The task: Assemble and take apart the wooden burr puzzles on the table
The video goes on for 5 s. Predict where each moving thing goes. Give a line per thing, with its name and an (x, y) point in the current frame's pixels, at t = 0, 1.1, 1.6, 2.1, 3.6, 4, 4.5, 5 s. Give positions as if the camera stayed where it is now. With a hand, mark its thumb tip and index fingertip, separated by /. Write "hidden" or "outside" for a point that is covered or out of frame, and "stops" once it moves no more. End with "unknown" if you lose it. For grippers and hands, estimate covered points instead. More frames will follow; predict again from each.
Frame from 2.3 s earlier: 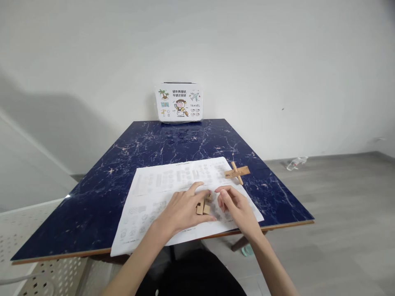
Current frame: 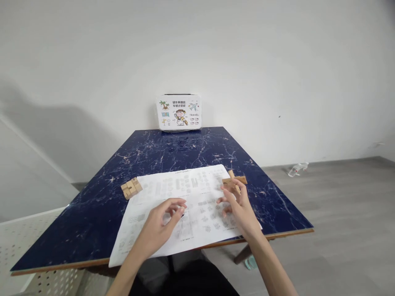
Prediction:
brown three-piece wooden cross puzzle: (234, 181) (200, 208) (190, 222) (186, 217) (191, 213) (189, 211) (189, 215) (189, 214)
left hand: (185, 209)/(186, 207) (184, 219)/(186, 201) (195, 250)/(190, 205) (194, 237)/(185, 201) (194, 240)/(185, 207) (191, 233)/(178, 201) (190, 234)/(180, 202) (185, 226)/(183, 207)
right hand: (225, 189)/(230, 180) (208, 203)/(214, 218) (196, 218)/(207, 230) (194, 212)/(192, 214) (202, 203)/(197, 204) (211, 201)/(211, 204) (184, 231)/(182, 228) (195, 225)/(188, 220)

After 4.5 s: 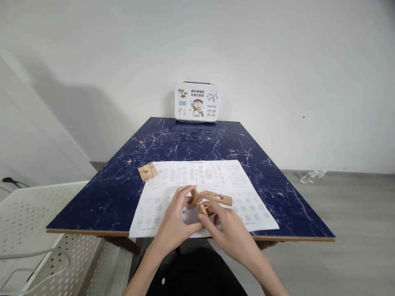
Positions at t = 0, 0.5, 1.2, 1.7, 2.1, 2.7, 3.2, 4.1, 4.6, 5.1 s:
brown three-piece wooden cross puzzle: (202, 201) (203, 201) (214, 196) (215, 195) (213, 195) (189, 185) (192, 183) (173, 164) (169, 165) (166, 167)
left hand: (206, 220)/(197, 188) (202, 211)/(200, 193) (184, 195)/(181, 186) (186, 195)/(187, 182) (187, 207)/(189, 190) (184, 198)/(187, 189) (208, 202)/(210, 181) (180, 170)/(188, 165) (178, 166)/(179, 167) (184, 197)/(185, 193)
right hand: (200, 215)/(197, 212) (212, 211)/(205, 205) (241, 195)/(237, 195) (231, 192)/(230, 193) (223, 203)/(223, 189) (198, 185)/(196, 182) (214, 187)/(207, 182) (241, 185)/(230, 191) (231, 192)/(227, 200) (229, 194)/(225, 202)

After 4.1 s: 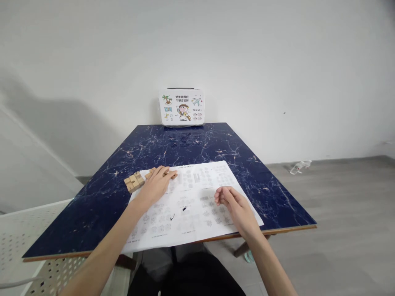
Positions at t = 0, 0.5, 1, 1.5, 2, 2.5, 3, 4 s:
brown three-piece wooden cross puzzle: (160, 173) (156, 175) (153, 178) stops
left hand: (168, 179)/(176, 173) (166, 175)/(168, 175) (172, 206)/(174, 202) (160, 205)/(162, 205) (159, 205)/(162, 206) (157, 204)/(158, 203) (153, 205)/(154, 206) (156, 209)/(154, 214)
right hand: (225, 188)/(217, 195) (216, 195)/(214, 204) (214, 198)/(212, 206) (211, 200)/(210, 206) (211, 200)/(210, 206) (211, 201)/(210, 206) (210, 202)/(210, 208) (209, 203)/(208, 209)

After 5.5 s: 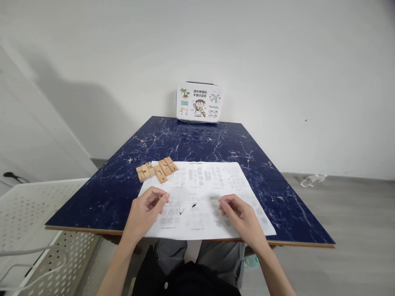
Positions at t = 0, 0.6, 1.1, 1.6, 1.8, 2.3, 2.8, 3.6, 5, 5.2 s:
light wooden block burr puzzle: (146, 172) (146, 172) (146, 172) (146, 170) (144, 171) (142, 176) (203, 204) (205, 207) (197, 208) (195, 208)
left hand: (169, 195)/(166, 200) (169, 196)/(165, 200) (160, 186)/(157, 186) (153, 175)/(147, 160) (152, 175)/(147, 163) (150, 179)/(141, 167) (207, 212)/(208, 191) (202, 220)/(200, 197) (199, 215)/(193, 195) (197, 218)/(194, 196)
right hand: (223, 202)/(220, 207) (223, 201)/(220, 207) (224, 201)/(221, 207) (226, 201)/(221, 206) (226, 200)/(221, 206) (227, 200)/(222, 206) (226, 200)/(222, 205) (217, 211)/(216, 202) (206, 210)/(198, 204) (200, 210)/(197, 200)

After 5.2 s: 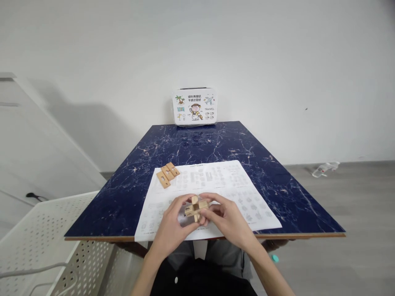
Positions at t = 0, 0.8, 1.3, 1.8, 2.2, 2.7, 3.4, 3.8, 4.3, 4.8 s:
left hand: (200, 217)/(195, 197) (201, 224)/(197, 199) (197, 217)/(188, 196) (197, 217)/(189, 196) (197, 217)/(188, 196) (197, 217)/(189, 196) (198, 217)/(189, 196) (198, 217)/(190, 196) (201, 224)/(195, 200) (202, 226)/(196, 201)
right hand: (200, 209)/(197, 201) (200, 205)/(201, 203) (206, 215)/(208, 205) (214, 204)/(213, 201) (214, 202)/(211, 207) (209, 214)/(210, 203) (211, 216)/(209, 215) (207, 215)/(204, 210) (206, 217)/(200, 208) (201, 216)/(197, 209)

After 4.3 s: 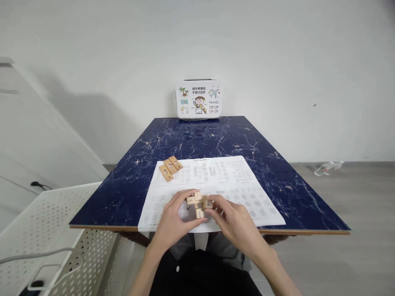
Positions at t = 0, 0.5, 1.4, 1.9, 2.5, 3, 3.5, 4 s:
light wooden block burr puzzle: (198, 204) (198, 205) (198, 207) (202, 202) (249, 157) stops
left hand: (205, 217)/(199, 193) (205, 218)/(199, 194) (205, 223)/(199, 195) (205, 221)/(198, 187) (201, 210)/(200, 195) (199, 204)/(200, 200) (184, 176)/(169, 159) (185, 169)/(175, 156)
right hand: (209, 210)/(204, 201) (205, 209)/(201, 202) (208, 202)/(208, 213) (211, 196)/(215, 215) (237, 177)/(235, 183) (232, 193)/(230, 198) stops

